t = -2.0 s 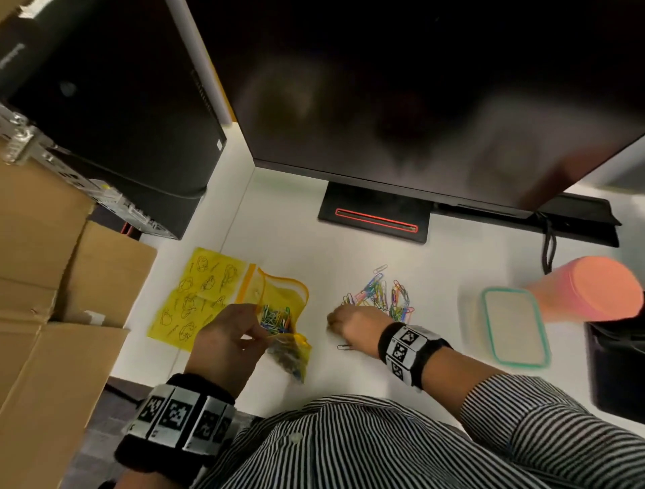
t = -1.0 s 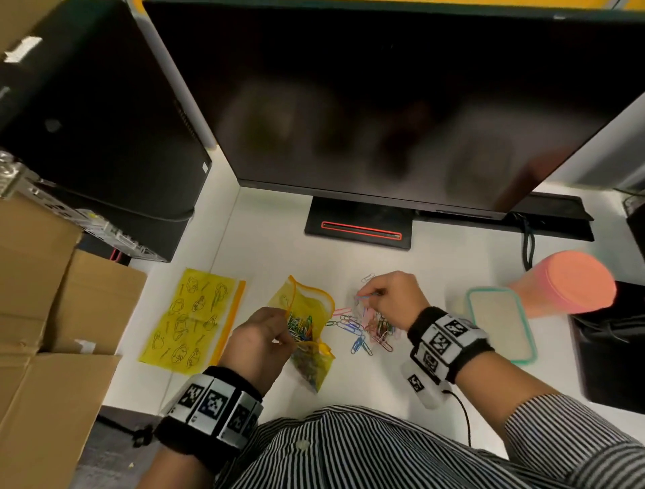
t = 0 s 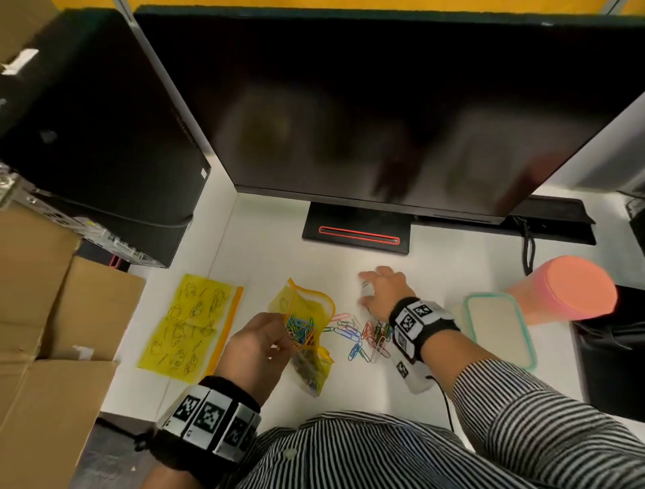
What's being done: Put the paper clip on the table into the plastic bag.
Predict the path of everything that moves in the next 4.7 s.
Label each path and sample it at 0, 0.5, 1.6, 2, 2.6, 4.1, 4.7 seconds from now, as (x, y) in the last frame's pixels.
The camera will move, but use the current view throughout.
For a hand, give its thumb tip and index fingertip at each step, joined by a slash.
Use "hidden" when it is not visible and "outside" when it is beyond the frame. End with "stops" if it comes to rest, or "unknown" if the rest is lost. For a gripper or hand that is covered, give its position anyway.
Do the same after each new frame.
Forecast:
yellow zip bag of paper clips: (303, 333) (309, 336) (327, 338) (316, 336) (315, 336) (310, 335) (311, 341)
bunch of colorful paper clips: (361, 336) (361, 337) (364, 342) (362, 336) (353, 328) (341, 318) (298, 318)
left hand: (289, 353)/(286, 344) (293, 357)/(292, 354) (305, 356)/(304, 355) (296, 352)/(298, 344) (294, 357)/(292, 356) (289, 356)/(289, 353) (299, 355)/(294, 356)
right hand: (367, 296)/(361, 274) (392, 347)/(371, 320) (334, 303)/(331, 293) (365, 366)/(390, 327) (385, 318)/(374, 317) (359, 319)/(349, 319) (302, 315)/(301, 310)

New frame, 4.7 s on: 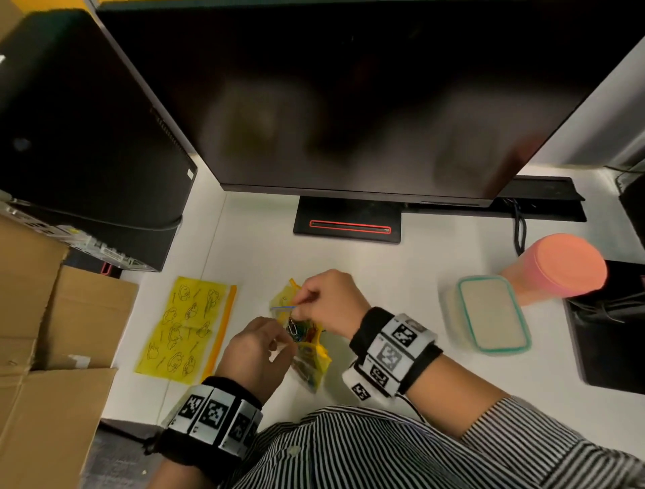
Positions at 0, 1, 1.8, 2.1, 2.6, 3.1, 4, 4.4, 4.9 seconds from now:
yellow zip bag of paper clips: (304, 335) (267, 332) (288, 332) (287, 330) (299, 326) (293, 329) stops
left hand: (293, 350)/(289, 351) (244, 346)/(250, 320) (266, 339)/(270, 315) (264, 340)/(272, 311) (286, 332)/(284, 302) (281, 336)/(278, 304) stops
right hand: (294, 310)/(293, 305) (317, 343)/(304, 320) (360, 318)/(342, 317) (368, 314)/(355, 315) (323, 296)/(319, 285) (375, 317)/(366, 313) (353, 329)/(350, 317) (333, 311)/(330, 308) (377, 296)/(369, 290)

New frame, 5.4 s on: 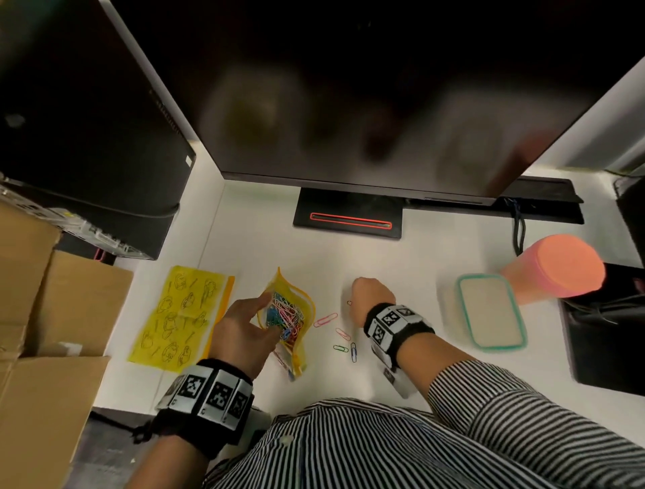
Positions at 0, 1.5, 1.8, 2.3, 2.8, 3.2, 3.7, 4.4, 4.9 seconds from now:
blue paper clip: (354, 352) hidden hidden hidden (351, 334) hidden hidden hidden hidden
right hand: (360, 299)/(358, 298) (346, 331)/(342, 327) (341, 333)/(337, 327) (361, 351)/(349, 353) (361, 328)/(356, 329) (356, 328)/(350, 327) (341, 342)/(332, 340) (348, 328)/(341, 322) (356, 327)/(345, 322)

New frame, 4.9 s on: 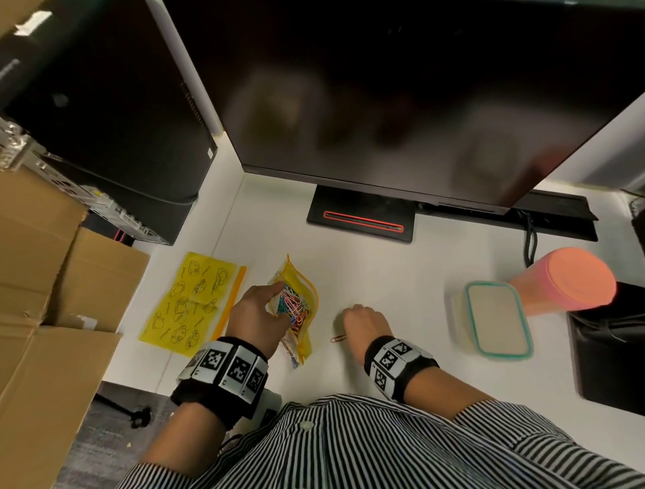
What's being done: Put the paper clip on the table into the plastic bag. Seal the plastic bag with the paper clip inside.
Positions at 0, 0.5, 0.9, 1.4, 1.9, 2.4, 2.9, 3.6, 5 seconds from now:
yellow zip bag of paper clips: (295, 308) (294, 310) (295, 308) (295, 308) (293, 309) (294, 308) (295, 308) (315, 290) (338, 273)
left hand: (284, 315)/(282, 284) (284, 317)/(282, 284) (285, 317)/(283, 284) (287, 316)/(284, 283) (284, 316)/(281, 284) (286, 315)/(283, 282) (287, 315)/(282, 283) (310, 296)/(305, 268) (335, 292)/(340, 277)
right hand: (362, 324)/(351, 319) (365, 325)/(355, 318) (367, 329)/(354, 316) (346, 305)/(337, 300) (348, 310)/(344, 311) (350, 334)/(346, 329) (348, 310)/(335, 309) (331, 334)/(343, 323) (425, 251)/(428, 250)

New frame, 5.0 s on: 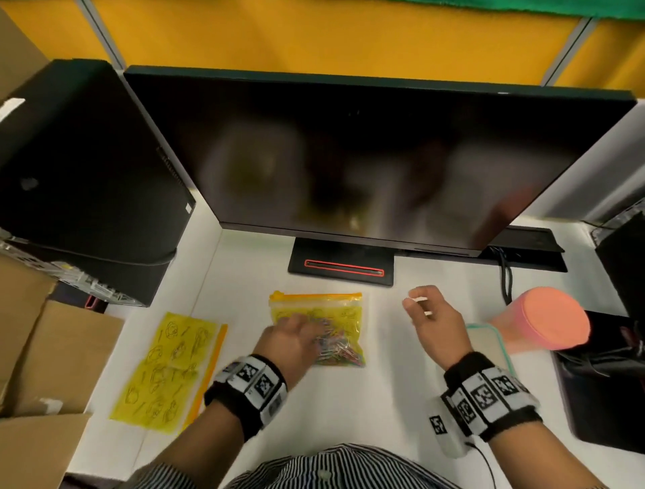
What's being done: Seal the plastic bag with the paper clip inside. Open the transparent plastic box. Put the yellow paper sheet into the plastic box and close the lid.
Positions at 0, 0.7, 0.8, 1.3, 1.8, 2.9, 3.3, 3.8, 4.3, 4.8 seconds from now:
yellow zip bag of paper clips: (321, 329) (308, 306) stops
flat yellow printed bag: (169, 372) (169, 372) (169, 372) (169, 372) (169, 372) (166, 365) (179, 359) (223, 368) (273, 363) (323, 349)
transparent plastic box: (488, 349) (375, 351) (376, 350) (366, 366) (368, 377) stops
clear lid with green rim: (490, 346) (376, 347) (377, 347) (366, 361) (368, 373) (427, 285) (436, 337) (430, 336) (435, 347) (435, 347)
left hand: (319, 351)/(323, 333) (362, 335)/(353, 333) (360, 340)/(356, 340) (349, 324)/(332, 319) (353, 363)/(335, 369) (217, 367)/(206, 337) (216, 367)/(217, 355) (252, 380)/(251, 373) (246, 327)/(242, 313) (297, 350)/(288, 310)
right hand: (405, 301)/(408, 299) (393, 356)/(401, 325) (393, 351)/(404, 337) (402, 368)/(425, 371) (384, 357)/(397, 362) (448, 297)/(465, 288) (442, 383)/(424, 364) (412, 362)/(402, 345) (304, 367)/(300, 336) (345, 330)/(346, 321)

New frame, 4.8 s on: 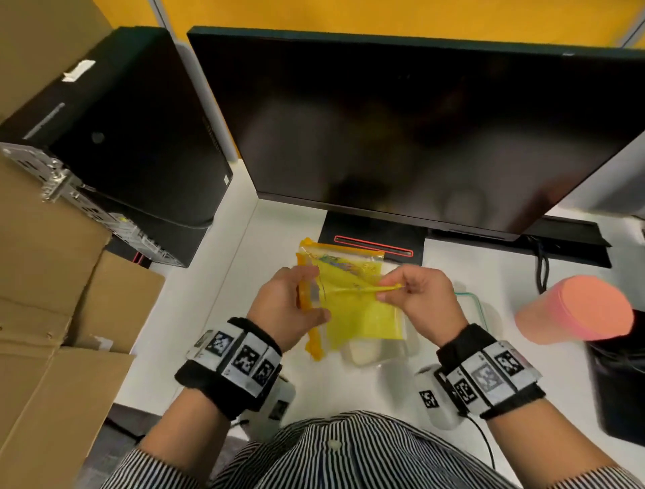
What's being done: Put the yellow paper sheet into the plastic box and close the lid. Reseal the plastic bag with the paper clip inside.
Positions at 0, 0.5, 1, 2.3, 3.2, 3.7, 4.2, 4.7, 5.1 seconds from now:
yellow zip bag of paper clips: (343, 263) (343, 263) (343, 263) (343, 263) (343, 263) (343, 263) (343, 263) (343, 263) (327, 263)
flat yellow printed bag: (355, 308) (360, 303) (376, 338) hidden hidden hidden hidden hidden hidden
transparent plastic box: (375, 352) (375, 352) (375, 352) (389, 334) (387, 329) (388, 330) (380, 330) (428, 309) (455, 305)
clear lid with green rim: (471, 315) (471, 315) (471, 315) (392, 327) (387, 325) (388, 326) (382, 328) (431, 307) (458, 304)
left hand: (328, 310)/(321, 272) (355, 308)/(363, 319) (365, 340)/(370, 334) (353, 340)/(357, 328) (369, 317)/(363, 303) (364, 305)/(347, 330) (370, 306)/(353, 320) (290, 312)/(275, 304) (290, 319)/(284, 317)
right hand: (374, 298)/(377, 287) (361, 327)/(363, 309) (371, 352)/(364, 342) (419, 311)/(422, 319) (413, 297)/(414, 308) (413, 298)/(421, 337) (381, 358)/(383, 287) (425, 345)/(419, 273) (344, 306)/(334, 278)

